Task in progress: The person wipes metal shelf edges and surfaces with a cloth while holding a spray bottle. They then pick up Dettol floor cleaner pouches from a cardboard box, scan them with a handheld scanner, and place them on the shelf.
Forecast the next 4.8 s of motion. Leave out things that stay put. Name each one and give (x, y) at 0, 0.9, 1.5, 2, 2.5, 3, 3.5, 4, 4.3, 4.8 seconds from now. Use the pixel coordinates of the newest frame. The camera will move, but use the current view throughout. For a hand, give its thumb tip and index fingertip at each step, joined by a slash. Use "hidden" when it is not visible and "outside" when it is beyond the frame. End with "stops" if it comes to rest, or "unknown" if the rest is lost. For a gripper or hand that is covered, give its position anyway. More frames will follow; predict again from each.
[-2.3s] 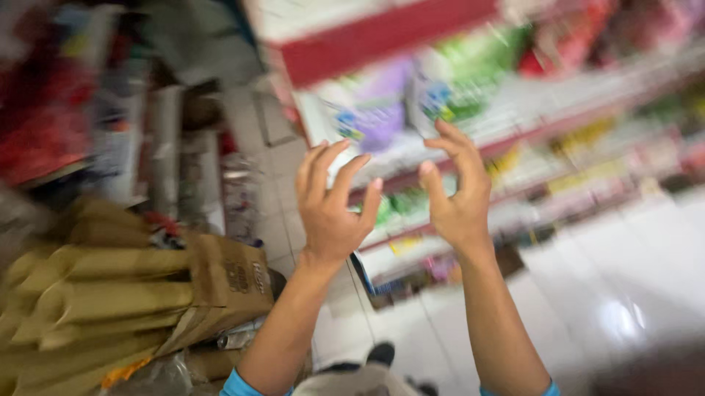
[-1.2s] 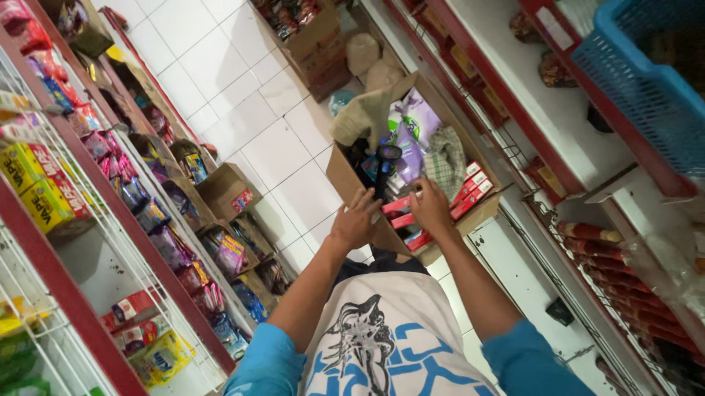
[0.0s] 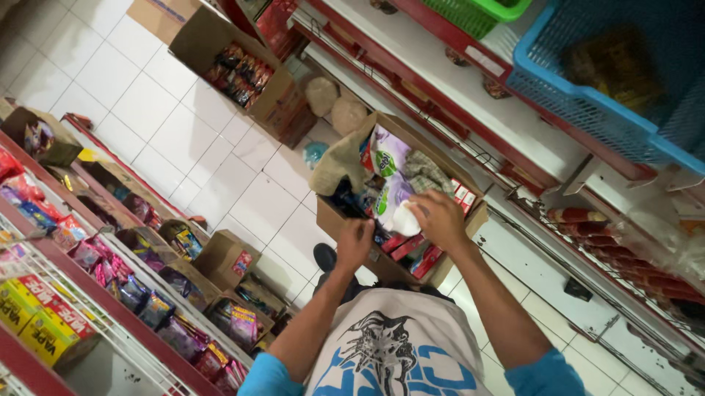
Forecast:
white and purple Dettol pouch: (395, 205) (386, 210) (358, 215) (367, 269) (346, 265) (330, 265) (333, 244) (304, 261) (337, 282) (320, 259)
checked grey-green cloth: (426, 174) (435, 174) (365, 222) (369, 212) (355, 251) (368, 280) (363, 280) (349, 297) (385, 207) (344, 282)
left hand: (374, 220)/(370, 220) (384, 239)/(382, 205) (368, 250)/(368, 228) (368, 297)/(375, 269) (352, 306)/(353, 277) (340, 309)/(340, 282) (339, 283)/(308, 270) (302, 284)/(329, 267) (309, 288)/(341, 274) (313, 289)/(347, 274)
right hand: (410, 206)/(412, 200) (446, 181)/(459, 172) (373, 265)/(381, 256) (364, 240)/(367, 211) (358, 276)/(357, 237) (370, 282)/(365, 259) (370, 275)/(372, 264) (363, 286)/(364, 282) (394, 226)/(392, 213) (349, 327)/(333, 302)

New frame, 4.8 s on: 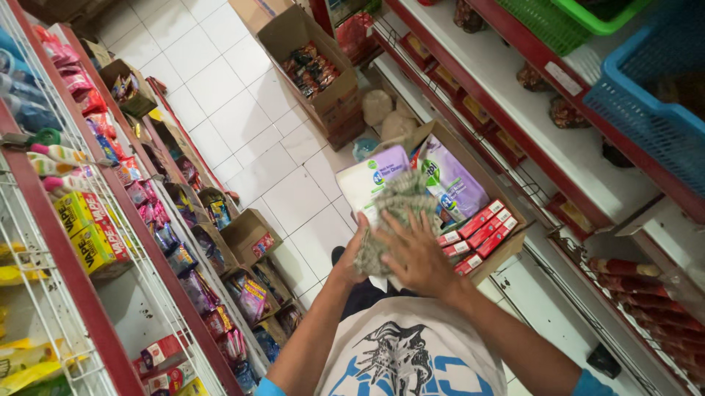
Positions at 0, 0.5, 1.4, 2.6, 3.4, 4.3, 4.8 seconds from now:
white and purple Dettol pouch: (372, 189) (345, 206) (350, 217) (369, 204) (378, 202) (379, 202) (379, 196)
checked grey-green cloth: (399, 215) (383, 226) (410, 182) stops
black handheld barcode scanner: hidden hidden (408, 201) (443, 217) (442, 217) (436, 223) (453, 234)
left hand: (358, 215)/(394, 212) (326, 218)/(357, 207) (346, 222)/(350, 209) (363, 225)/(367, 204) (384, 244)/(376, 202) (384, 249)/(371, 202) (384, 244)/(370, 196)
right hand: (384, 258)/(376, 232) (396, 246)/(390, 217) (396, 219)/(410, 210) (423, 231)/(425, 228) (418, 235)/(423, 224) (410, 246)/(419, 225) (434, 244)/(436, 242)

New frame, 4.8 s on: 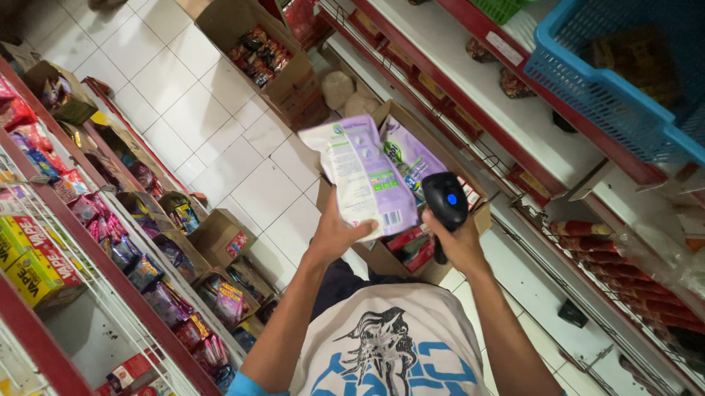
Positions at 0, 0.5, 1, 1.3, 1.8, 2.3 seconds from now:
white and purple Dettol pouch: (363, 177) (348, 175) (335, 177) (341, 186) (390, 167) (387, 179)
black handheld barcode scanner: (444, 207) (427, 247) (420, 221) (395, 197) hidden hidden
left hand: (375, 227)/(354, 179) (370, 221)/(342, 172) (360, 223)/(331, 179) (362, 227)/(334, 184) (387, 229)/(381, 186) (371, 236)/(349, 204)
right hand: (425, 219)/(427, 217) (415, 262)/(413, 247) (406, 227)/(406, 230) (390, 213)/(403, 215) (385, 214)/(402, 180) (413, 194)/(407, 202)

